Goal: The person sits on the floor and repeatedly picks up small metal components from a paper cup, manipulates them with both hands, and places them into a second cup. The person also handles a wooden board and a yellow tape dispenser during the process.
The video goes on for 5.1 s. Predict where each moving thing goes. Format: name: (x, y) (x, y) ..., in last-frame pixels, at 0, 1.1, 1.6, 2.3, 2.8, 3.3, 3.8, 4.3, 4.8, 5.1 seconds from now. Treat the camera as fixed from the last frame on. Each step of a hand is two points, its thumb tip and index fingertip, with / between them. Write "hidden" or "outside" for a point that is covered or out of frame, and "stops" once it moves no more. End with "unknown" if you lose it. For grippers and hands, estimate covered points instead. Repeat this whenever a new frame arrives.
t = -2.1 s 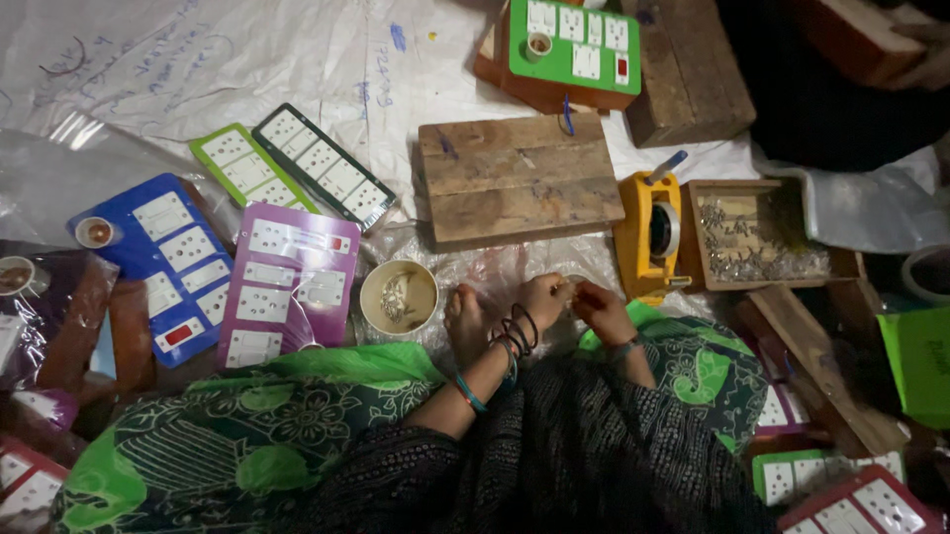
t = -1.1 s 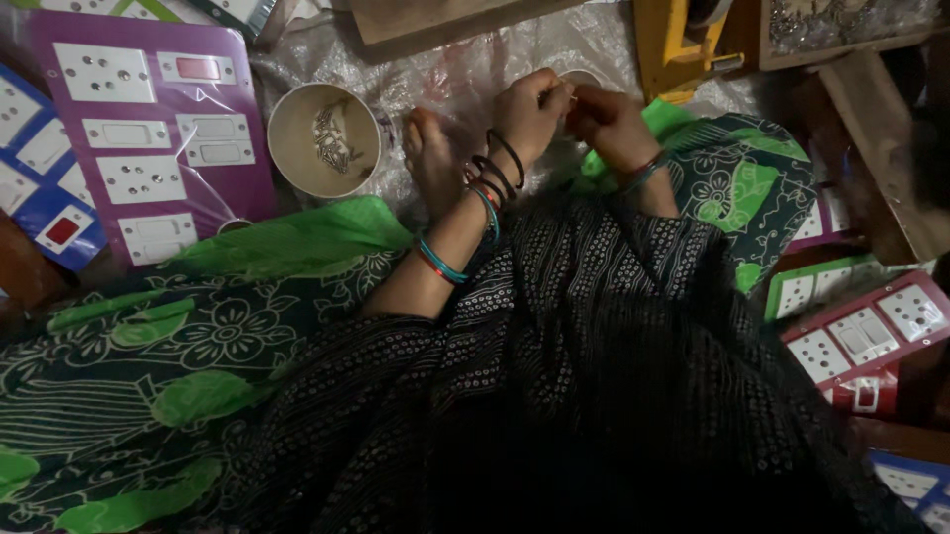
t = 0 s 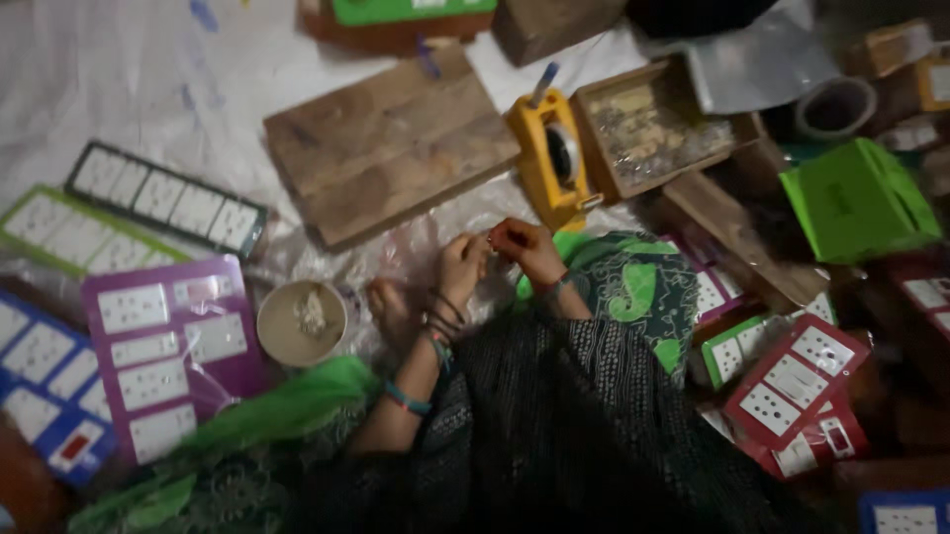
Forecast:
left hand: (481, 236)/(487, 247) (470, 232)/(481, 252) (483, 231)/(490, 237) (504, 239)/(501, 237) (499, 237)/(500, 239) (496, 238)/(492, 246) (495, 236)/(488, 248) (492, 228)/(506, 246) (489, 226)/(501, 238) (497, 217)/(506, 242)
right hand: (494, 239)/(493, 239) (480, 263)/(471, 247) (497, 233)/(497, 232) (506, 225)/(509, 225) (508, 257)/(505, 242) (512, 257)/(502, 242) (511, 252)/(504, 235) (515, 235)/(512, 230) (497, 262)/(492, 242) (496, 251)/(495, 242)

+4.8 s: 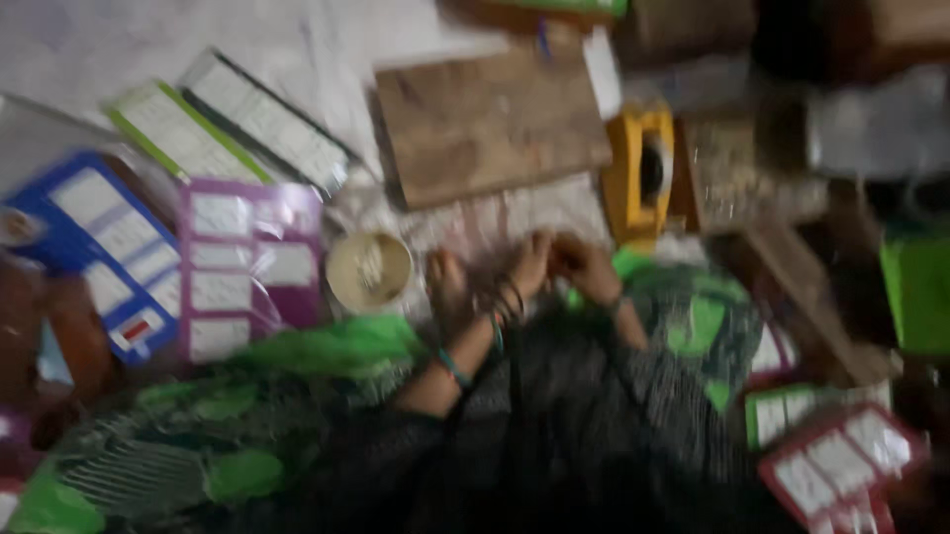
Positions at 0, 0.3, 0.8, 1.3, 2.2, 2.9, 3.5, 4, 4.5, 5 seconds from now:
right hand: (549, 265)/(549, 245) (551, 254)/(552, 245) (561, 244)/(559, 241) (565, 241)/(561, 236) (562, 244)/(561, 232) (565, 248)/(561, 232) (562, 240)/(560, 230) (566, 243)/(562, 235) (541, 266)/(536, 249) (545, 265)/(540, 243)

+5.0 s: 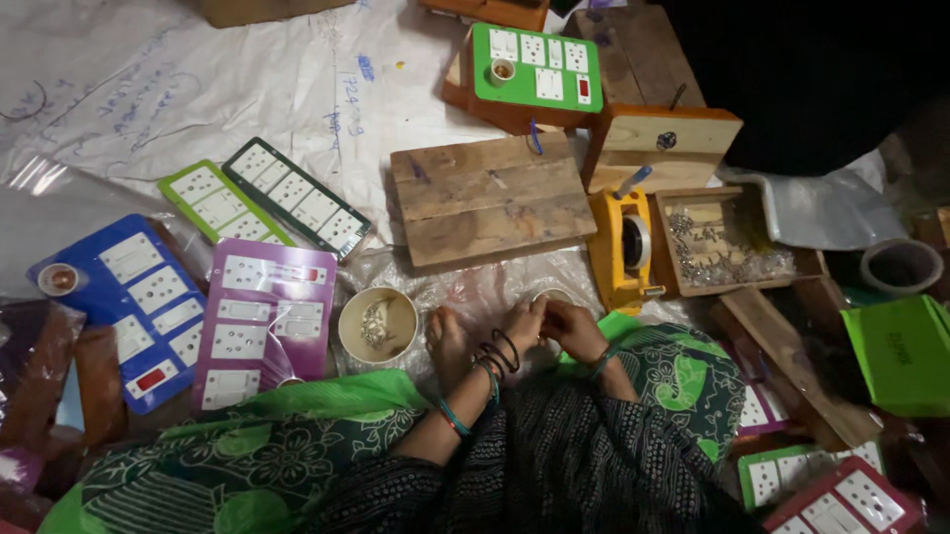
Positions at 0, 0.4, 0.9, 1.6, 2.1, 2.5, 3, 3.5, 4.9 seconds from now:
small metal components: hidden hidden (558, 301) (551, 306) (545, 310) (540, 311) (545, 313) (545, 309) hidden
left hand: (546, 292)/(547, 318) (541, 291)/(545, 313) (561, 310)/(557, 302) (554, 303)/(548, 303) (552, 309)/(549, 314) (553, 308)/(549, 318) (554, 311)/(551, 316) (558, 310)/(552, 313) (494, 290)/(502, 269)
right hand: (540, 330)/(535, 308) (536, 326)/(535, 317) (560, 297)/(557, 300) (556, 305)/(549, 304) (560, 319)/(558, 312) (572, 323)/(568, 307) (566, 335)/(556, 316) (574, 310)/(573, 304) (583, 304)/(585, 301)

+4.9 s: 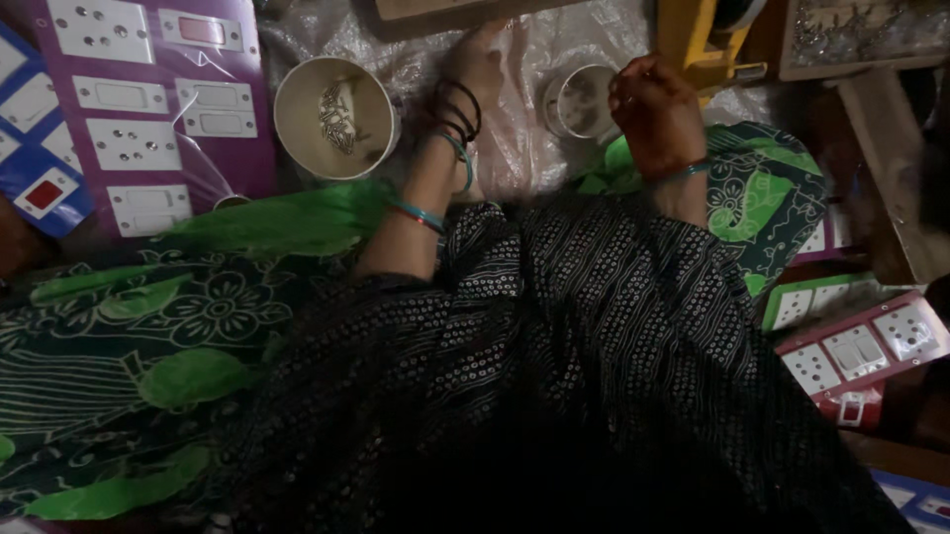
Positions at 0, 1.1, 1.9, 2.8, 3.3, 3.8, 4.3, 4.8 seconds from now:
small metal components: hidden hidden hidden (594, 92) (592, 87) (589, 81) (580, 80) (572, 70)
left hand: (502, 56)/(514, 22) (510, 51)/(506, 38) (502, 47)/(498, 45) (602, 66)/(607, 90) (615, 67)/(628, 66) (594, 91)/(588, 83) (586, 81)/(578, 87) (574, 66)/(566, 84)
right hand: (626, 80)/(629, 75) (618, 90)/(620, 85) (617, 92)/(616, 90) (600, 101)/(599, 91) (616, 78)/(613, 81) (599, 67)/(593, 90) (587, 75)/(583, 70) (574, 69)/(576, 63)

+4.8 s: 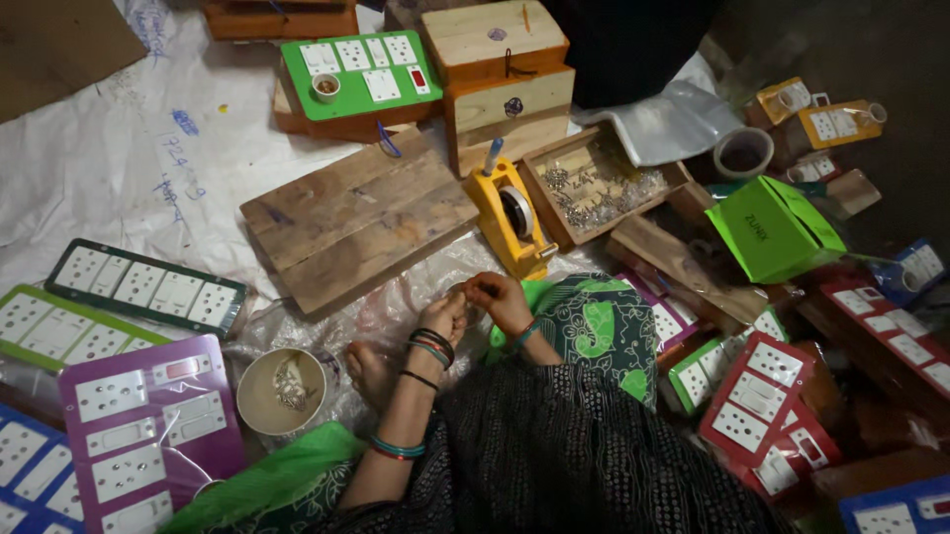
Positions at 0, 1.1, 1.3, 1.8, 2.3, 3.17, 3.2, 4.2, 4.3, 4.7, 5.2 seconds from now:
small metal components: (462, 289) (470, 294) (473, 294) (475, 295) (476, 310) (484, 289) (484, 288) (466, 298) (464, 299) (455, 293) (452, 297)
left hand: (463, 285)/(463, 298) (472, 289)/(469, 300) (471, 289)/(468, 300) (471, 288)/(467, 300) (454, 279)/(478, 291) (483, 292)/(485, 286) (485, 295)/(485, 286) (462, 292)/(463, 289) (458, 290)/(456, 297) (453, 288)/(448, 296) (450, 289)/(445, 298)
right hand: (460, 289)/(460, 285) (487, 298)/(485, 283) (483, 304)/(478, 290) (486, 300)/(481, 293) (494, 290)/(490, 279) (489, 286)/(490, 284) (489, 286)/(490, 283) (464, 304)/(466, 285) (465, 302)/(462, 282) (460, 306)/(457, 293) (455, 307)/(446, 295)

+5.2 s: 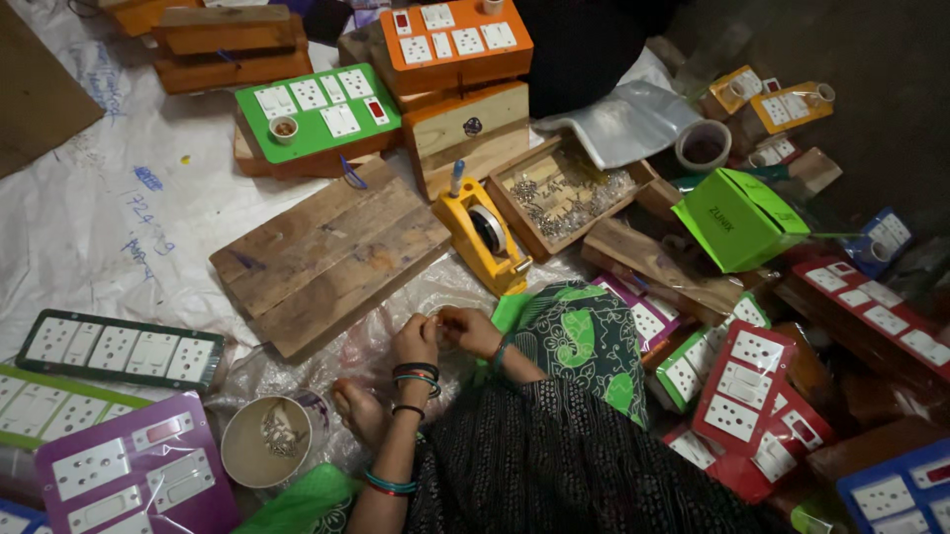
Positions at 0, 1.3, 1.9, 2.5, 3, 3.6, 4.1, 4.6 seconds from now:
small metal components: (436, 319) (432, 317) hidden hidden hidden (457, 311) (459, 314) hidden
left hand: (433, 312)/(431, 321) (431, 313)/(427, 327) (432, 305)/(448, 310) (445, 301)/(451, 306) (461, 303)/(467, 302) (459, 307)/(458, 321) (457, 309)/(456, 318) (453, 307)/(451, 315)
right hand: (440, 329)/(430, 318) (435, 325)/(433, 321) (444, 338)/(432, 320) (448, 331)/(437, 307) (450, 301)/(447, 302) (462, 317)/(460, 305) (462, 321)/(455, 311) (453, 314)/(452, 305)

